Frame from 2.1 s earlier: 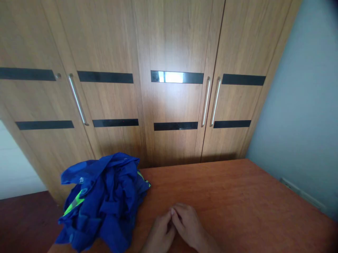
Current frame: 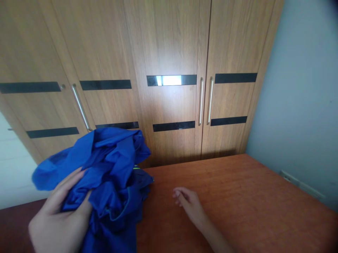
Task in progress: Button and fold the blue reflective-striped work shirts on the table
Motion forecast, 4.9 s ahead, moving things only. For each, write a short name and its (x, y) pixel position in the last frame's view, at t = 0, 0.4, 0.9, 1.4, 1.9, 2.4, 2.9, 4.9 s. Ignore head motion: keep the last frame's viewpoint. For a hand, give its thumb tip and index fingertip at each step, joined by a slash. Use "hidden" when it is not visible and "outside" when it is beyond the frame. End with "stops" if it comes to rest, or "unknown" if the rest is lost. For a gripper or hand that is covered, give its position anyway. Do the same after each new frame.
blue work shirt with reflective stripes: (103, 179) (183, 202) (188, 214) (188, 215) (188, 213) (192, 221) (175, 174) (185, 215)
left hand: (92, 186)/(82, 170) (181, 229)/(175, 198) (171, 195)/(171, 193) (173, 190)/(176, 188) (132, 162)/(134, 159) (133, 185)/(141, 179) (114, 72)/(123, 69) unknown
right hand: (177, 191)/(173, 193) (200, 186)/(196, 178) (209, 186)/(210, 186) (195, 188)/(195, 183) (223, 171)/(224, 166) (238, 179)/(235, 182) (239, 73)/(229, 73) (248, 216)/(242, 203)

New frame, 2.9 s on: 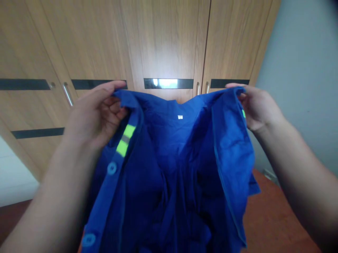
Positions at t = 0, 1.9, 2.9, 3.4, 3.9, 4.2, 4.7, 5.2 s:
blue work shirt with reflective stripes: (174, 183) (180, 211) (181, 214) (182, 215) (181, 215) (179, 213) stops
right hand: (233, 91)/(224, 89) (234, 212)/(230, 201) unknown

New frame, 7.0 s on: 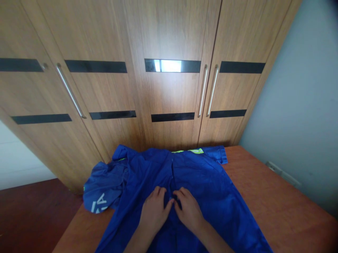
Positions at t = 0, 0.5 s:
left hand: (167, 200)/(167, 196) (160, 188)/(160, 196)
right hand: (178, 201)/(172, 194) (174, 193)/(170, 196)

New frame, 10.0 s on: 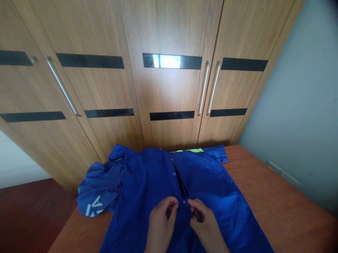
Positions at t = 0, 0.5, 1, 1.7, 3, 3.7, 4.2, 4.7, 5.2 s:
blue work shirt with reflective stripes: (179, 201) (179, 201) (179, 201) (178, 201) (179, 202) (179, 202) (177, 201) (179, 197) (177, 195)
left hand: (178, 205)/(180, 207) (177, 206)/(180, 208) (179, 207)/(182, 210) (178, 207)/(180, 212) (181, 212)/(179, 215) (179, 212)/(181, 212) (172, 208)/(178, 209) (172, 183)/(175, 183) (172, 180)/(170, 183)
right hand: (193, 220)/(185, 211) (193, 224)/(182, 211) (180, 231)/(178, 204) (184, 208)/(180, 211) (189, 208)/(185, 209) (187, 214)/(179, 210) (187, 205)/(181, 205) (189, 185)/(183, 182) (176, 188)/(177, 186)

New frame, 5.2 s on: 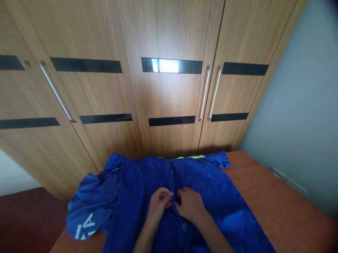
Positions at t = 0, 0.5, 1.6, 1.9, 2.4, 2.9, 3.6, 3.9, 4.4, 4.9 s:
left hand: (173, 193)/(171, 195) (175, 191)/(172, 194) (175, 195)/(178, 196) (176, 193)/(175, 197) (176, 195)/(178, 198) (177, 194)/(178, 197) (173, 198)/(176, 195) (171, 195)/(175, 194) (171, 177)/(173, 178) (170, 176)/(169, 179)
right hand: (177, 201)/(179, 198) (184, 194)/(181, 194) (179, 205)/(177, 193) (178, 207)/(173, 196) (181, 194)/(178, 196) (181, 189)/(181, 195) (181, 197)/(179, 201) (180, 189)/(179, 188) (184, 178)/(181, 175) (179, 180)/(182, 182)

